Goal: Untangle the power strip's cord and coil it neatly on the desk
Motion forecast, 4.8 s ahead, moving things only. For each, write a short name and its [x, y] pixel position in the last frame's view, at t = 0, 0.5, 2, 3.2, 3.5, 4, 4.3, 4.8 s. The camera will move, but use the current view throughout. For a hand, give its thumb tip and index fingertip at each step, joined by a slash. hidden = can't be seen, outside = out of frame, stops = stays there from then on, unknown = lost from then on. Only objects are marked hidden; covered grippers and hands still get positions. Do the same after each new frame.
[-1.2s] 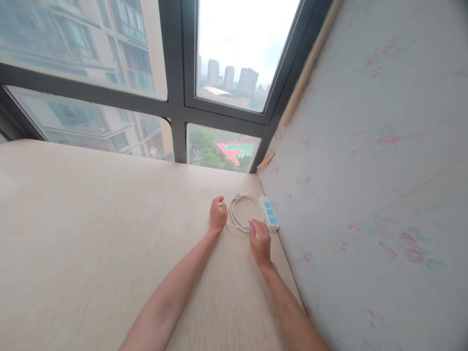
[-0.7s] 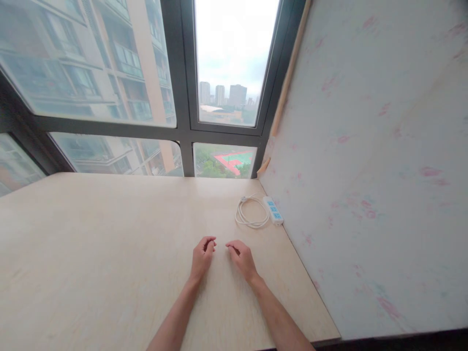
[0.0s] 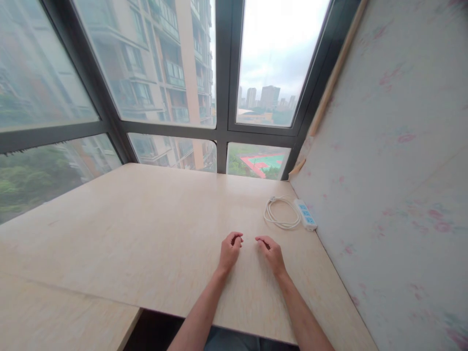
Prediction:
left hand: [239, 238]/[243, 236] [242, 238]/[245, 237] [246, 239]/[248, 239] [250, 248]/[253, 249] stops
right hand: [260, 240]/[255, 240] [260, 241]/[255, 240] [259, 240]/[255, 241] [252, 248]/[248, 250] stops

